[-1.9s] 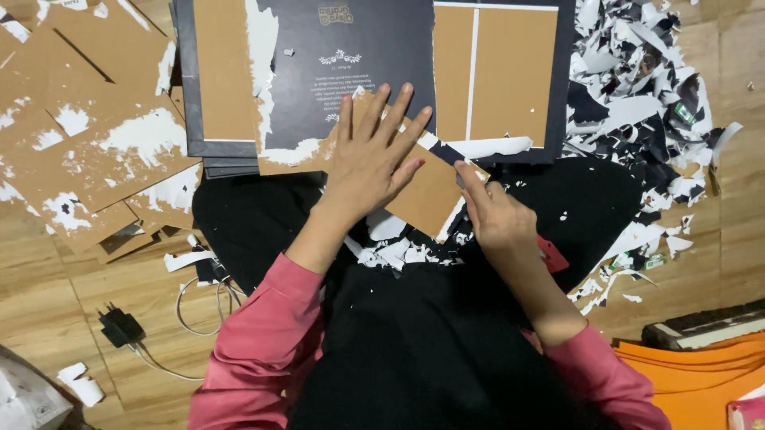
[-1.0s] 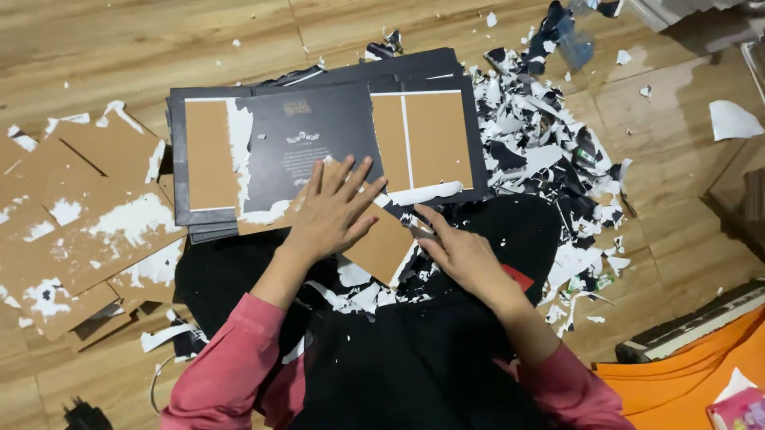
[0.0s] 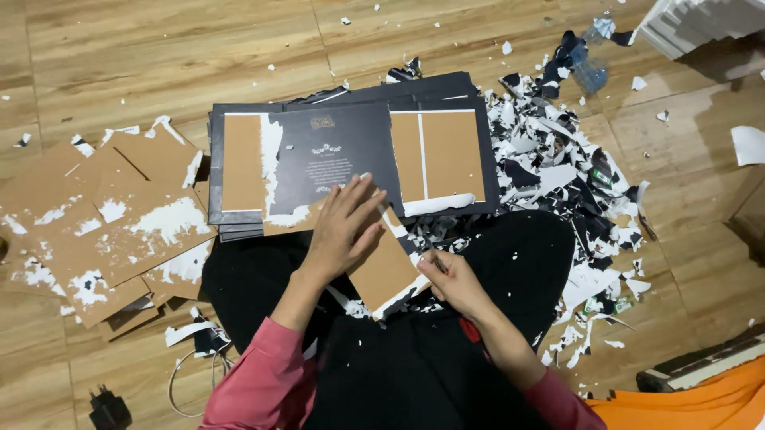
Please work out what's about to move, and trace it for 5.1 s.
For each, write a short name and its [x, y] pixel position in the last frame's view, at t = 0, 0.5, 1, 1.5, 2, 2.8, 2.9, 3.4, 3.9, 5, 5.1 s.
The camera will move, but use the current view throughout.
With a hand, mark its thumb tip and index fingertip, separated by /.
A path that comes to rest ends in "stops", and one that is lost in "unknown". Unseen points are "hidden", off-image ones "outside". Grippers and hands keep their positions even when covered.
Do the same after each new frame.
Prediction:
small brown cardboard panel with torn paper edges: [373, 253] [375, 173] [375, 173] [375, 173] [375, 173] [375, 173] [375, 173] [375, 173] [375, 173] [380, 176] [381, 176]
red utility knife: [454, 299] [439, 258] [402, 294] [401, 302] [407, 295] [417, 286] [418, 284] [426, 278] [430, 284] [454, 272] [455, 271]
left hand: [382, 225]/[386, 192] [263, 221]/[348, 172] [289, 222]/[405, 172] [302, 217]/[419, 184] [298, 209]/[414, 175] [319, 217]/[434, 187] [313, 209]/[419, 173] [325, 210]/[422, 180] [331, 229]/[437, 194] [391, 180]/[384, 147] [391, 181]/[384, 147]
right hand: [420, 265]/[422, 268] [426, 244]/[410, 228] [382, 282]/[392, 316] [380, 289]/[396, 325] [373, 304]/[400, 339] [396, 275]/[412, 313] [405, 275]/[418, 313] [412, 265]/[423, 298] [421, 273]/[427, 306] [412, 251]/[408, 221] [411, 251]/[405, 222]

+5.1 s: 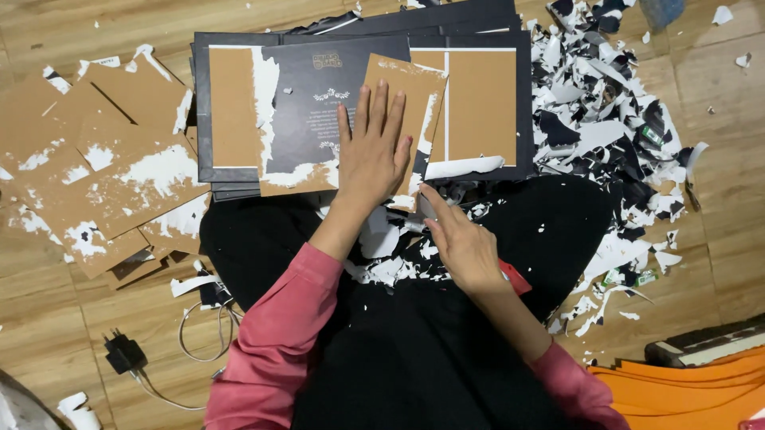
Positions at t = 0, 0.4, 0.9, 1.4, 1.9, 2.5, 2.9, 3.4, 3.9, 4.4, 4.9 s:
red utility knife: [476, 247] [478, 242] [475, 230] [476, 238] [479, 239] [472, 239] [483, 216] [469, 240] [505, 216] [478, 242] [503, 199]
right hand: [428, 221]/[422, 187] [428, 217]/[422, 185] [437, 204]/[431, 175] [430, 213]/[427, 180] [433, 212]/[427, 182] [429, 212]/[423, 181] [464, 186]/[461, 163] [426, 211]/[421, 181] [477, 186]/[473, 156] [429, 214]/[422, 182] [488, 168]/[485, 143]

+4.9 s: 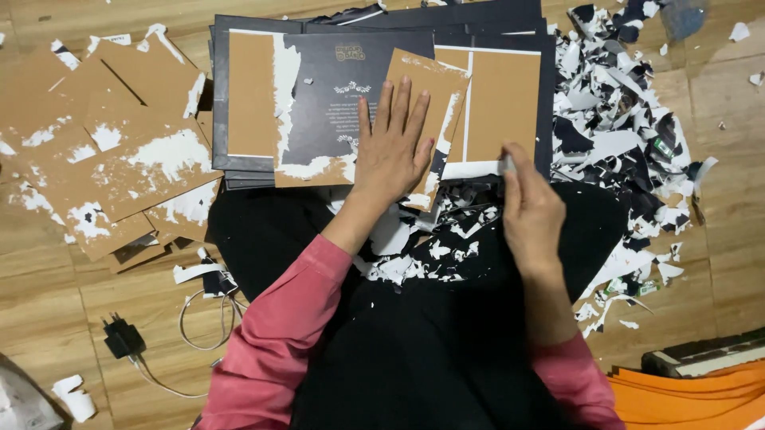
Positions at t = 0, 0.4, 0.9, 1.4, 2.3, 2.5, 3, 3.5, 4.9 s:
red utility knife: [524, 203] [490, 240] [532, 194] [575, 203] [453, 268] [453, 287] [593, 267] [635, 201] [487, 243]
left hand: [432, 138]/[425, 92] [432, 136]/[425, 90] [432, 138]/[427, 92] [363, 100]/[455, 60] [351, 105]/[502, 75] [356, 118]/[510, 99] [365, 163]/[496, 125] [343, 170]/[327, 218] [384, 208]/[402, 212]
right hand: [510, 171]/[508, 145] [446, 210]/[441, 178] [517, 170]/[518, 140] [567, 190]/[535, 147] [429, 267]/[448, 307] [422, 273]/[438, 309] [631, 260]/[551, 275] [583, 193]/[604, 126] [465, 230]/[459, 196]

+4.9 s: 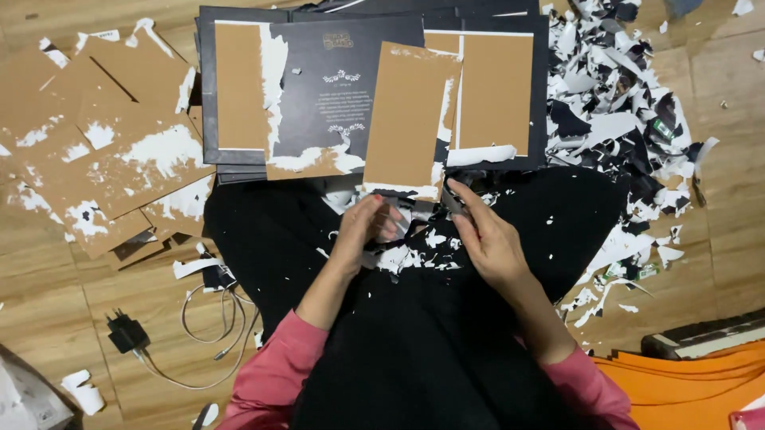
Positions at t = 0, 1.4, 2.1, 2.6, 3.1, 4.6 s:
small brown cardboard panel with torn paper edges: [412, 122] [412, 122] [412, 122] [412, 122] [405, 125] [370, 135]
red utility knife: [480, 231] [552, 200] [464, 231] [455, 233] [457, 226] [485, 244]
left hand: [378, 199]/[397, 202] [382, 166]/[373, 80] [386, 231]/[398, 192] [361, 204]/[376, 191] [364, 182]/[371, 187] [399, 115]/[386, 72]
right hand: [459, 218]/[452, 183] [503, 178]/[528, 99] [429, 224]/[422, 176] [435, 226]/[422, 206] [441, 189]/[439, 191] [440, 224]/[437, 188]

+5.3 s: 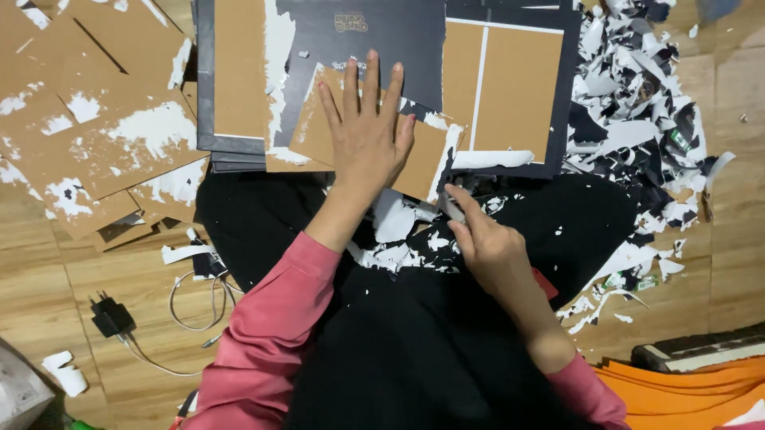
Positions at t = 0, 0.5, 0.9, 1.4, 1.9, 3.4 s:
red utility knife: [498, 246] [488, 252] [482, 234] [504, 241] [508, 229] [514, 198]
left hand: [411, 113]/[399, 64] [412, 113]/[400, 64] [411, 113]/[399, 64] [411, 112]/[405, 64] [410, 115]/[407, 64] [419, 127]/[433, 90]
right hand: [454, 226]/[452, 189] [445, 222]/[441, 197] [462, 207]/[453, 180] [461, 217]/[454, 179] [454, 210]/[447, 176] [496, 170]/[492, 141]

